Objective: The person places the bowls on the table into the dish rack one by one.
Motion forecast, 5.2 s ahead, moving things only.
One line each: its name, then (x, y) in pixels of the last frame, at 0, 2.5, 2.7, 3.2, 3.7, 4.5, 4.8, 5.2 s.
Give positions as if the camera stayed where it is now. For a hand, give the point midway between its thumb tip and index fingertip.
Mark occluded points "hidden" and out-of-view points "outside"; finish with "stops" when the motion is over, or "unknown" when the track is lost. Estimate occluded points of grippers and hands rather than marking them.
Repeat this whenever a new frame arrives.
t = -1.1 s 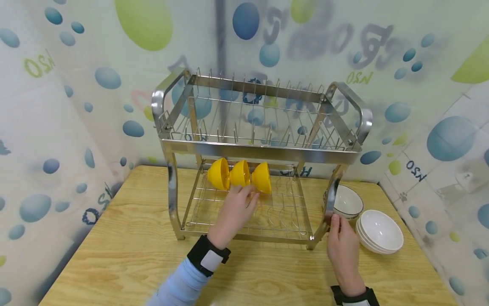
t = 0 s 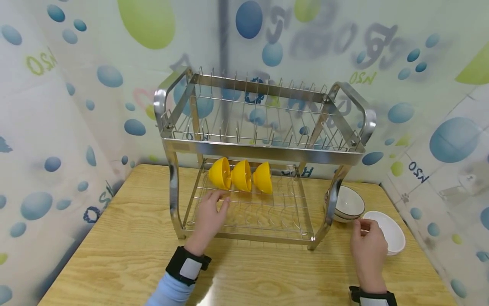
left hand: (224, 196) (207, 195) (208, 195) (210, 194) (216, 192) (227, 189) (230, 189) (237, 190)

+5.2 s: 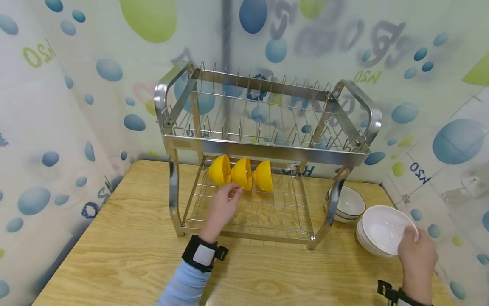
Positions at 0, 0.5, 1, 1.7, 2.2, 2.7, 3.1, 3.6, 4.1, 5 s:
white bowl: (390, 230) (382, 231) (366, 233) (327, 229) (308, 227) (289, 223) (280, 223) (274, 220) (270, 218) (267, 219)
left hand: (238, 188) (245, 191) (249, 194) (252, 199) (252, 200) (252, 201) (256, 201) stops
right hand: (413, 228) (402, 222) (380, 218) (339, 212) (319, 211) (301, 210) (291, 209) (285, 207) (281, 205) (277, 204)

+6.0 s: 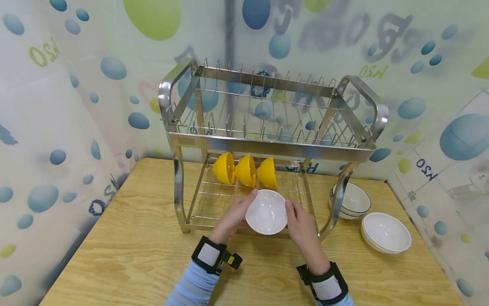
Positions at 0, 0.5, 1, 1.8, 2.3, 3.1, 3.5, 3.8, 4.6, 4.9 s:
white bowl: (267, 212) (265, 209) (264, 208) (262, 206) (261, 202) (272, 186) (282, 178) (292, 174) (301, 165) (302, 163)
left hand: (255, 194) (251, 192) (250, 191) (247, 190) (246, 187) (261, 169) (275, 161) (288, 156) (298, 160) (298, 162)
right hand: (282, 201) (297, 210) (314, 220) (325, 218) (321, 217) stops

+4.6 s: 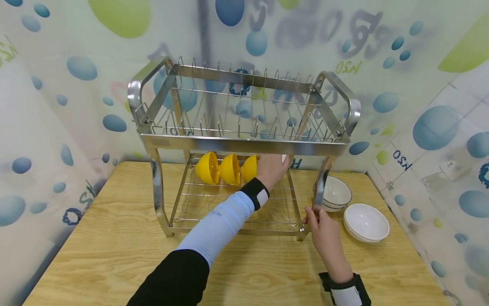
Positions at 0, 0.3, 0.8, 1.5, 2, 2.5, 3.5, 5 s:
white bowl: (283, 162) (285, 160) (284, 160) (283, 160) hidden hidden (279, 173) (273, 173)
left hand: (280, 157) (281, 158) (280, 156) (277, 162) (276, 161) (274, 161) (274, 162) (219, 185)
right hand: (303, 212) (303, 212) (303, 211) (303, 211) (303, 211) (303, 211) (303, 211) (319, 206)

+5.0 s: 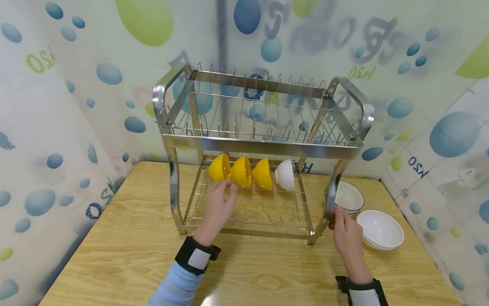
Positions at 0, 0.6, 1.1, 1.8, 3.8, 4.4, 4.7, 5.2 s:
left hand: (232, 185) (223, 188) (213, 184) (210, 183) stops
right hand: (331, 209) (346, 210) (357, 214) (370, 219) (398, 247) (403, 241) (406, 240) (413, 237)

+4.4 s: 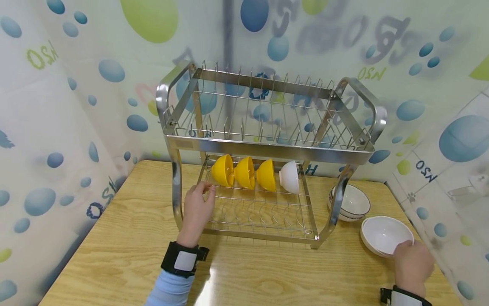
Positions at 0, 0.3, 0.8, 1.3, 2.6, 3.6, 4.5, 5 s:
white bowl: (387, 235) (389, 236) (396, 235) (403, 232) (379, 229) (321, 224) (292, 214) (281, 210)
left hand: (210, 187) (210, 186) (210, 186) (211, 187) (227, 188) (234, 187) (246, 190) (250, 191)
right hand: (410, 248) (413, 246) (421, 244) (426, 241) (401, 221) (335, 210) (306, 202) (295, 199)

